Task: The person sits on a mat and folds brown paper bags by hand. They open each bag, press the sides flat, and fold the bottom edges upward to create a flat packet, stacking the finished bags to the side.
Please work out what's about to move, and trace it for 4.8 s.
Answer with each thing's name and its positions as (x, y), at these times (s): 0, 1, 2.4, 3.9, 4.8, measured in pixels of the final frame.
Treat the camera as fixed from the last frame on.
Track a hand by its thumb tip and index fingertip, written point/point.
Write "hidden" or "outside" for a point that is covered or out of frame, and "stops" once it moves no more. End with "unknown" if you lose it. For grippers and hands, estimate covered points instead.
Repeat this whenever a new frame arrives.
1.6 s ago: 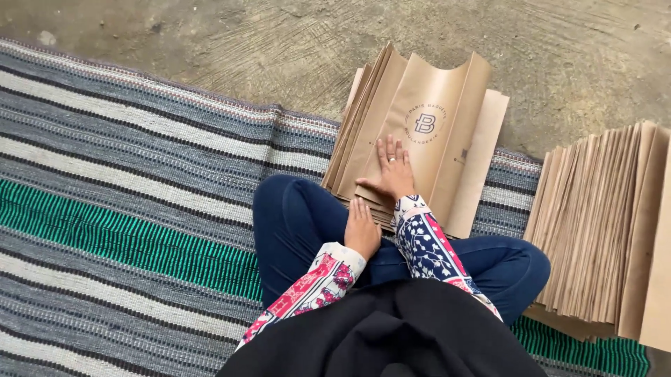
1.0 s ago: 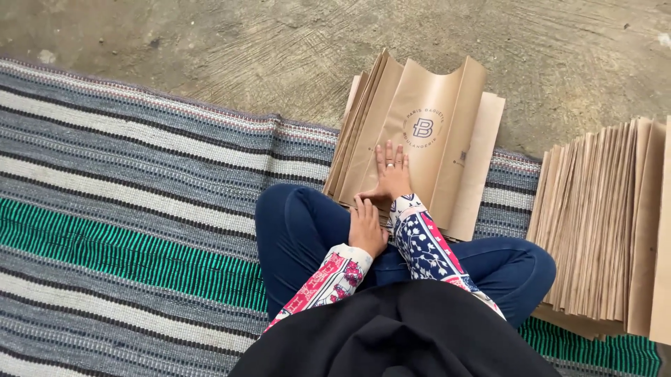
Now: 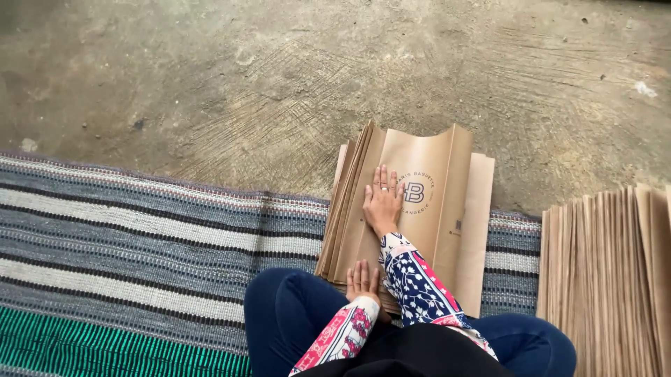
brown paper bag with logo: (413, 209) (409, 210) (402, 230) (393, 230) (396, 227)
left hand: (400, 314)/(376, 264) (374, 294)/(374, 270) (408, 283)/(376, 257) (380, 283)/(367, 255) (407, 334)/(419, 312)
right hand: (367, 186)/(379, 166) (375, 161)/(389, 144) (407, 275)/(421, 262) (405, 302)/(417, 287) (409, 300)/(408, 290)

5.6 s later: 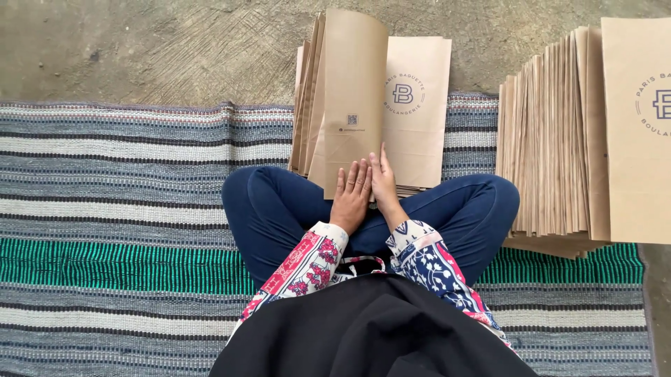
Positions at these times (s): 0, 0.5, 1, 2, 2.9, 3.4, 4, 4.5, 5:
brown paper bag with logo: (351, 107) (354, 106) (356, 106) (360, 107) (364, 110) stops
right hand: (374, 155)/(385, 142) (372, 156)/(373, 148) (378, 132)/(391, 120) (384, 107)/(396, 98) (389, 87)/(396, 82) (397, 71)/(404, 70) (397, 66)/(404, 62) (400, 50)/(405, 50) (408, 36)/(409, 37)

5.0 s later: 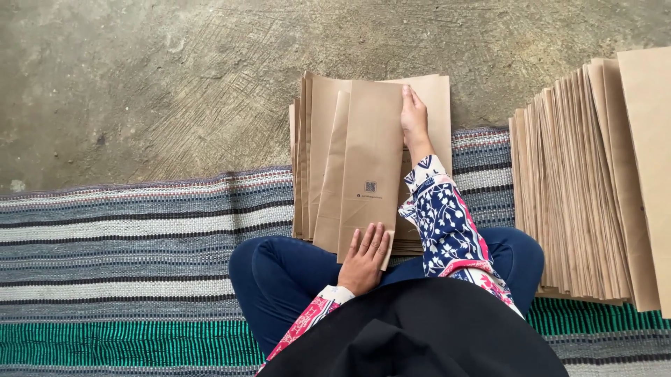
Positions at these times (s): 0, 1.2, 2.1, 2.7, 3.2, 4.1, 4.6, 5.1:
left hand: (381, 261)/(390, 233) (388, 259)/(403, 243) (374, 229)/(362, 192) (383, 231)/(381, 191) (375, 246)/(370, 208) (366, 237)/(366, 200) (405, 252)/(383, 205) (399, 253)/(383, 208)
right hand: (404, 85)/(406, 82) (397, 187)/(401, 182) (380, 200)/(393, 190) (381, 202)/(394, 193) (377, 202)/(395, 196) (369, 225)/(408, 186) (379, 210)/(407, 186) (423, 148)/(428, 128)

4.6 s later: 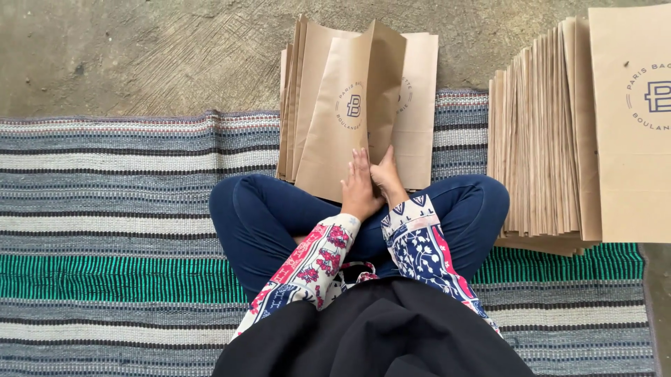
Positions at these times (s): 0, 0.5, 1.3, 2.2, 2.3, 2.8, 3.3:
left hand: (382, 198)/(365, 150) (377, 198)/(364, 151) (378, 200)/(368, 157) (378, 202)/(371, 157) (378, 202)/(371, 158) (379, 200)/(376, 156) (382, 201)/(382, 154)
right hand: (360, 161)/(389, 142) (407, 100)/(413, 83) (402, 60)/(401, 53) (392, 74)/(395, 52) (388, 78)/(399, 44) (382, 103)/(410, 72) (384, 112)/(392, 98)

